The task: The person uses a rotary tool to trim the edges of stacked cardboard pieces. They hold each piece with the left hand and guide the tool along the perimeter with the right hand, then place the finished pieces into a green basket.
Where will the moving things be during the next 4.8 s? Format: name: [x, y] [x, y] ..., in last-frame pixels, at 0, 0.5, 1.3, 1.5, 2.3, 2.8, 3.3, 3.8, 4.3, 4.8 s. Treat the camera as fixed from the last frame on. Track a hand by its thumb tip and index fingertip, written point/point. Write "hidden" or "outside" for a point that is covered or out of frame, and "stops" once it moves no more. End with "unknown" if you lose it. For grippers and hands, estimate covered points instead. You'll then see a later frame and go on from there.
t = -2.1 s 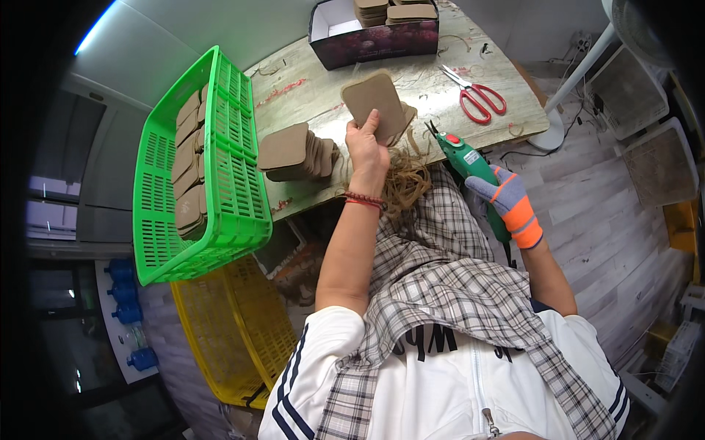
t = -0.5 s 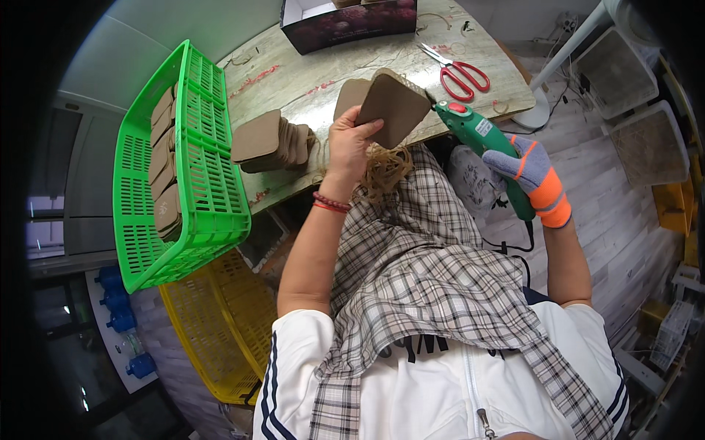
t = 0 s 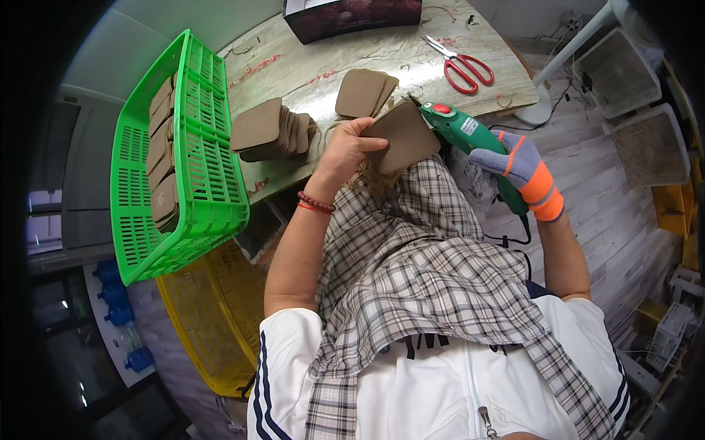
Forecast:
green electric cutter: [476, 135] [466, 153] [449, 156] [439, 148] [462, 145] [471, 140] [466, 146] [485, 142] [495, 143] [478, 149]
brown cardboard piece: [401, 136] [366, 141] [388, 171] [375, 181] [245, 124] [259, 124] stops
bunch of tan trimming scraps: [379, 176] [379, 176] [379, 176] [379, 176] [379, 176] [387, 155] [398, 185] hidden hidden hidden
left hand: [386, 140]/[388, 125] [356, 127]/[350, 116] [388, 160]/[389, 139] [372, 161]/[374, 132] [298, 134]/[302, 123] [376, 148]/[360, 117] [390, 187]/[390, 184] [267, 246]/[269, 236] [361, 177]/[359, 177] [372, 99]/[341, 90]
right hand: [473, 155]/[478, 154] [470, 174]/[471, 168] [449, 177]/[449, 167] [439, 168]/[442, 163] [467, 161]/[471, 163] [474, 157]/[476, 160] [472, 159]/[475, 161] [493, 154]/[495, 163] [495, 157]/[500, 163] [476, 165]/[483, 163]

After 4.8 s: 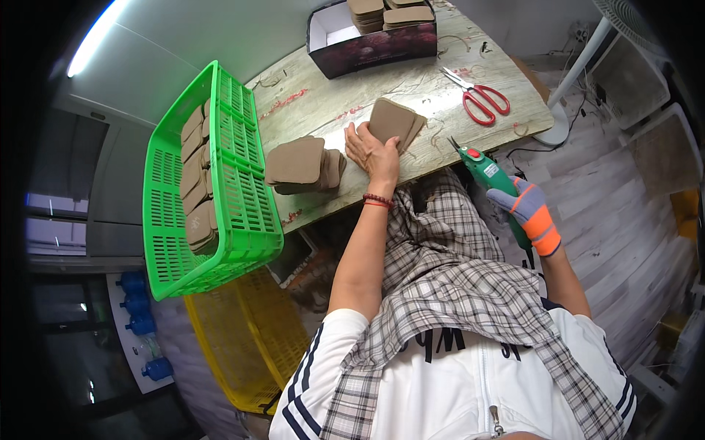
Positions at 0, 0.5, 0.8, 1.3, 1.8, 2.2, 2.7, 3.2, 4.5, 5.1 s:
green electric cutter: [492, 178] [486, 162] [481, 161] [491, 147] [509, 166] [496, 169] [488, 188] [477, 190] [488, 171] [489, 166]
brown cardboard piece: [391, 121] [381, 101] [388, 97] [426, 124] [423, 142] [429, 170] [401, 178] [421, 205] [290, 160] [290, 160]
brown cardboard piece: [415, 130] [415, 130] [415, 130] [415, 130] [415, 130] [415, 130] [415, 130] [415, 130] [392, 119] [404, 107]
left hand: [395, 134]/[368, 126] [385, 115]/[377, 107] [393, 110]/[384, 103] [432, 138]/[422, 126] [414, 153]/[414, 136] [415, 178]/[417, 159] [390, 165]/[387, 152] [418, 194]/[419, 179] [392, 128]/[384, 131] [413, 122]/[402, 111]
right hand: [491, 193]/[498, 190] [483, 176]/[488, 175] [478, 177]/[484, 174] [487, 162]/[491, 160] [509, 186]/[511, 183] [495, 190]/[498, 185] [492, 207]/[492, 203] [478, 211]/[480, 203] [486, 185]/[492, 186] [483, 182]/[488, 179]

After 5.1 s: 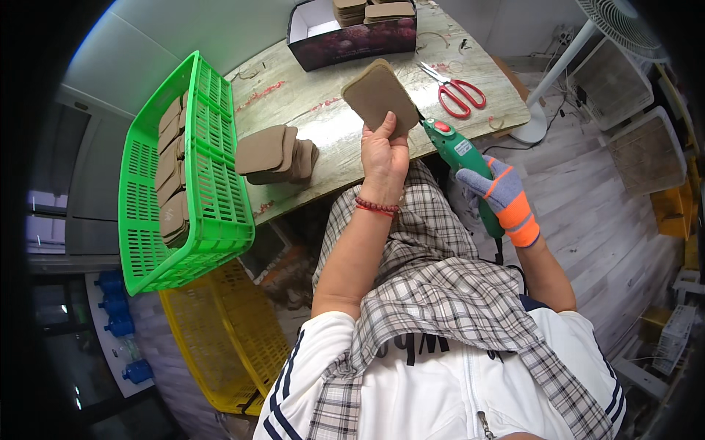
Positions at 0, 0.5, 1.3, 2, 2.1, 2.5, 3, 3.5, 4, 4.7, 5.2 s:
green electric cutter: [465, 157] [471, 142] [462, 169] [444, 188] [440, 188] [429, 139] [404, 108] [421, 113] stops
brown cardboard piece: [380, 98] [401, 126] [393, 175] [383, 197] [387, 204] [333, 194] [282, 149] [307, 140] [318, 109] [317, 112] [322, 113]
stack of brown cardboard pieces: [282, 162] [282, 162] [282, 162] [282, 162] [282, 162] [282, 162] [282, 162] [295, 152] [315, 137] [316, 140] [319, 142]
left hand: [388, 113]/[378, 102] [407, 140]/[399, 127] [380, 181]/[381, 163] [374, 186]/[372, 175] [378, 192]/[377, 180] [308, 185]/[302, 170] [261, 145]/[242, 141] [285, 143]/[286, 141] [335, 179]/[294, 137] [335, 187]/[293, 126] [329, 184]/[299, 133]
right hand: [458, 174]/[464, 171] [468, 159]/[472, 159] [465, 188]/[468, 185] [446, 209]/[450, 199] [441, 209]/[445, 198] [426, 162]/[438, 142] [405, 123]/[415, 93] [302, 128]/[316, 129] [345, 170]/[349, 98] [348, 184]/[352, 104] [348, 172]/[347, 108]

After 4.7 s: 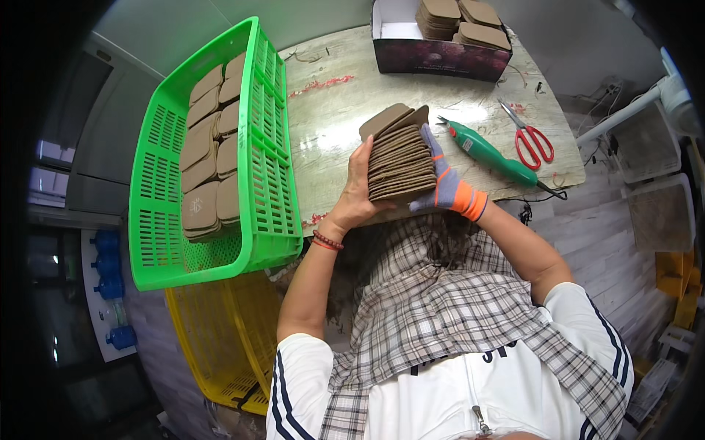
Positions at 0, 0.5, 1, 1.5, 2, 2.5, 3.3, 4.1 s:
brown cardboard piece: [382, 120] [384, 121] [378, 119] [371, 95] stops
stack of brown cardboard pieces: [400, 163] [399, 163] [399, 161] [399, 159] [402, 163] [410, 155] [408, 166] [406, 11]
brown cardboard piece with white label: hidden hidden hidden hidden [388, 132] [374, 122] [368, 124] [368, 124]
left hand: [397, 206]/[370, 137] [388, 200]/[370, 142] [390, 203]/[363, 133] [390, 202]/[364, 132] [382, 190]/[386, 139] [391, 179]/[389, 128] [387, 191]/[387, 141] [398, 3]/[386, 13]
right hand: [411, 206]/[430, 128] [411, 193]/[424, 130] [435, 121]/[409, 108] [445, 128]/[414, 112] [412, 199]/[427, 131] [409, 186]/[415, 128] [412, 201]/[416, 132] [427, 182]/[420, 155]

